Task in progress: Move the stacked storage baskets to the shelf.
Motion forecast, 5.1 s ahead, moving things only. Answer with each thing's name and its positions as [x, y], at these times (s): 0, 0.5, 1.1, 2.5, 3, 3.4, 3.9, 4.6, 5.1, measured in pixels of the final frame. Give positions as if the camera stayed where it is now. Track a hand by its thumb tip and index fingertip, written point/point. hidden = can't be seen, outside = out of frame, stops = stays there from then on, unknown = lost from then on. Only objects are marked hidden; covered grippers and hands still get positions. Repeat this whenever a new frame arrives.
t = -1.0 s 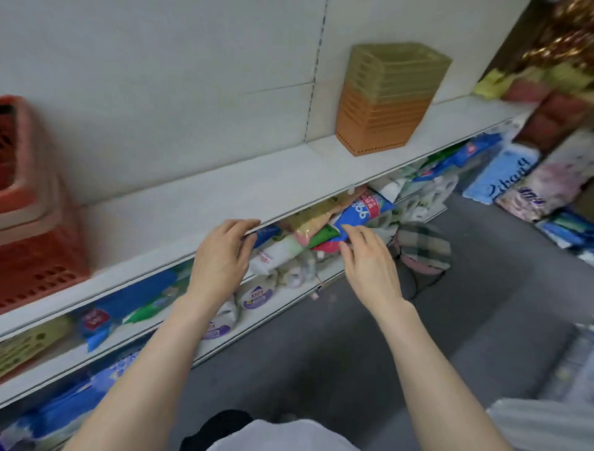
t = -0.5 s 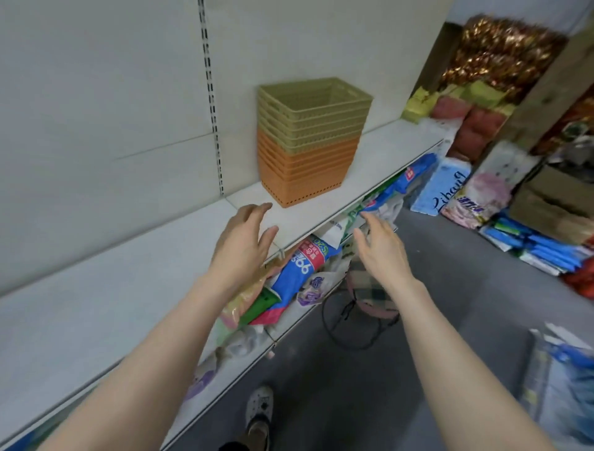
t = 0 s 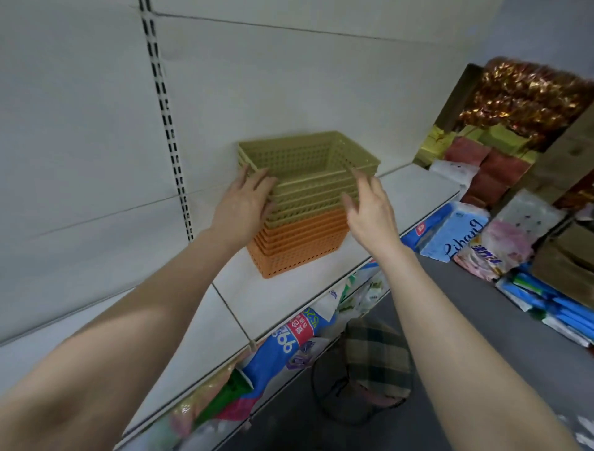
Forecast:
stack of green and orange storage baskets: [304, 205] [306, 210] [299, 213] [273, 228] [84, 342] hidden hidden hidden hidden
left hand: [269, 205]/[268, 186] [296, 207]/[289, 211] [298, 256]/[262, 228] [275, 289]/[219, 271] outside unknown
right hand: [345, 193]/[352, 168] [369, 178]/[375, 159] [359, 205]/[360, 192] [343, 223]/[339, 204] [241, 310]/[224, 255] unknown

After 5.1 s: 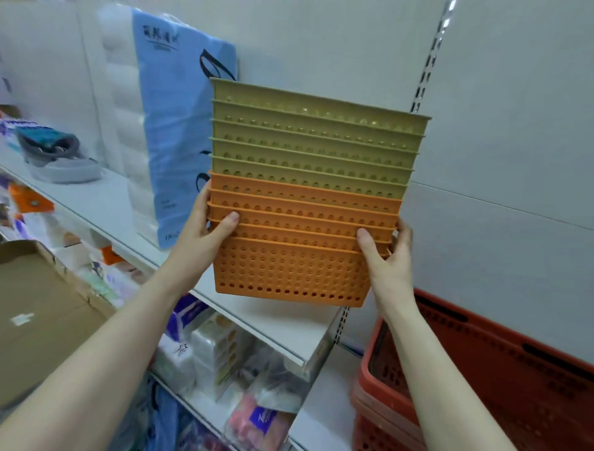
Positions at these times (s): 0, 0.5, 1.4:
stack of green and orange storage baskets: [304, 195] [292, 225] [293, 211]
left hand: [237, 213]/[224, 180] [238, 234]/[240, 210] [260, 235]/[238, 189]
right hand: [359, 228]/[389, 210] [329, 265]/[361, 254] [319, 268]/[351, 231]

